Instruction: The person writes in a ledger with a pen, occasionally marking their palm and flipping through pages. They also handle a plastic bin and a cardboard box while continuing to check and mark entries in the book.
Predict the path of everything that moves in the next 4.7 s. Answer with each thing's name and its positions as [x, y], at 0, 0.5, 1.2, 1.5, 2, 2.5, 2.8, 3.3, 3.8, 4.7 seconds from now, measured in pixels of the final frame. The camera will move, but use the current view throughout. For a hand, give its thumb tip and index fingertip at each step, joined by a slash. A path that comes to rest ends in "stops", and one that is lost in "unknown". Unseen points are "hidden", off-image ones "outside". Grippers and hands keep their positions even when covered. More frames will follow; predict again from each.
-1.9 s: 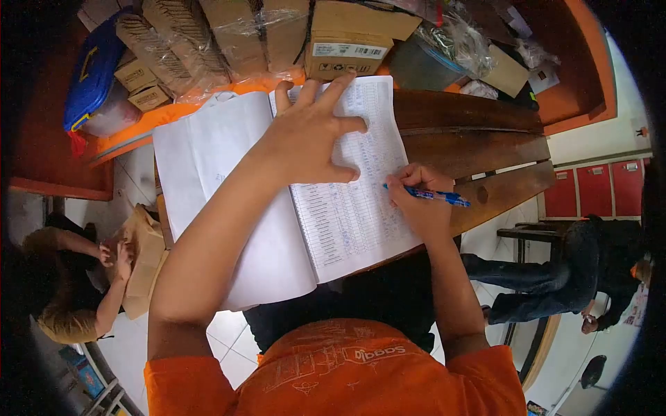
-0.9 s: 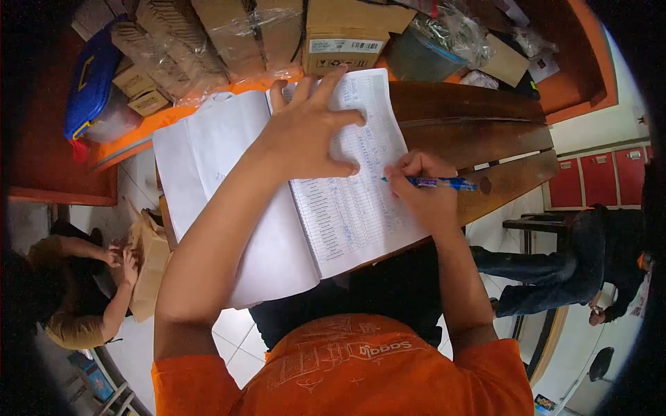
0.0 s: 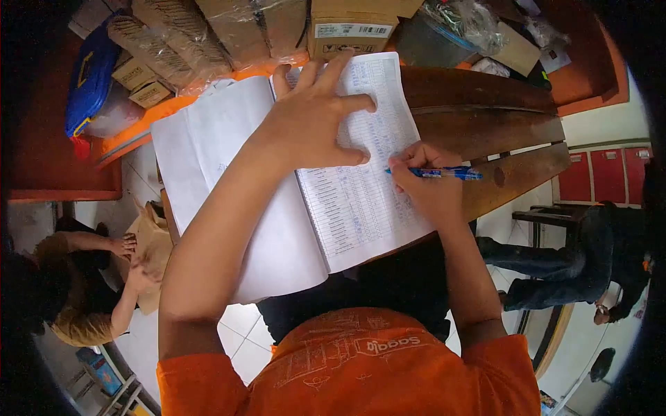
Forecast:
blue ballpoint pen: [433, 173] [434, 174] [441, 177] [400, 181] [395, 185] [459, 176] [498, 183] [455, 226] [452, 223] [456, 232]
left hand: [354, 152]/[368, 105] [353, 152]/[370, 105] [355, 153]/[369, 106] [348, 153]/[368, 104] [329, 163]/[366, 108] [338, 138]/[372, 89] [334, 93]/[347, 44] [336, 144]/[345, 91] stops
right hand: [393, 161]/[407, 173] [394, 161]/[406, 168] [398, 157]/[411, 169] [353, 172]/[366, 181] [354, 172]/[367, 179] [438, 145]/[436, 154] [502, 152]/[486, 144] [421, 205]/[431, 211] [417, 203]/[432, 214] [421, 212]/[435, 219]

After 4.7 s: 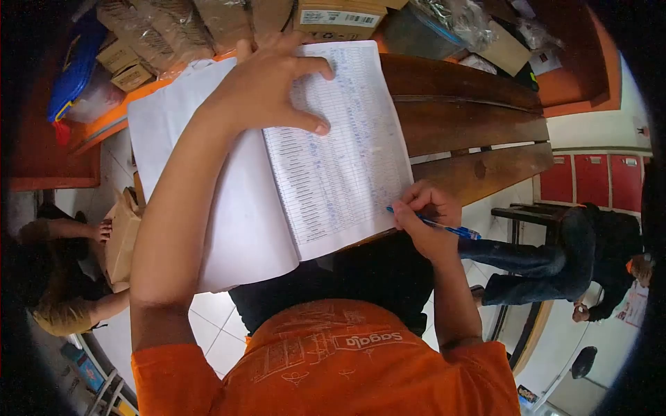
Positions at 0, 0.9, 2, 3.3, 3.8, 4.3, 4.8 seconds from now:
blue ballpoint pen: [433, 224] [432, 222] [437, 222] [471, 213] [431, 206] [431, 200] [433, 212]
right hand: [397, 202]/[411, 210] [394, 201]/[412, 210] [400, 200]/[415, 212] [455, 170]/[455, 188] [389, 186]/[405, 189] [390, 177]/[405, 188] [392, 193]/[409, 202]

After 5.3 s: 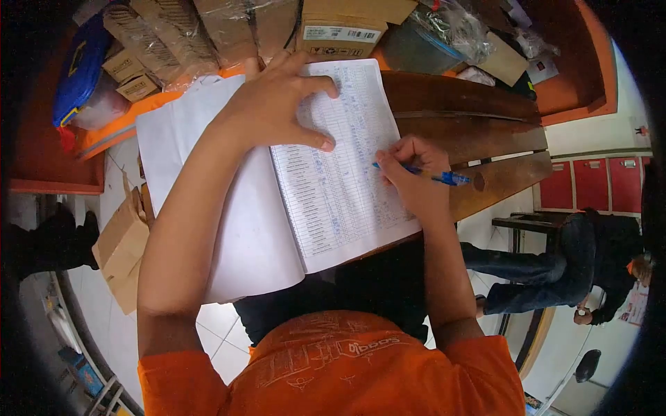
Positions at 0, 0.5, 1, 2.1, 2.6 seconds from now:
left hand: [318, 145]/[330, 92] [319, 146]/[330, 93] [308, 153]/[332, 94] [300, 166]/[333, 100] [305, 163]/[331, 95]

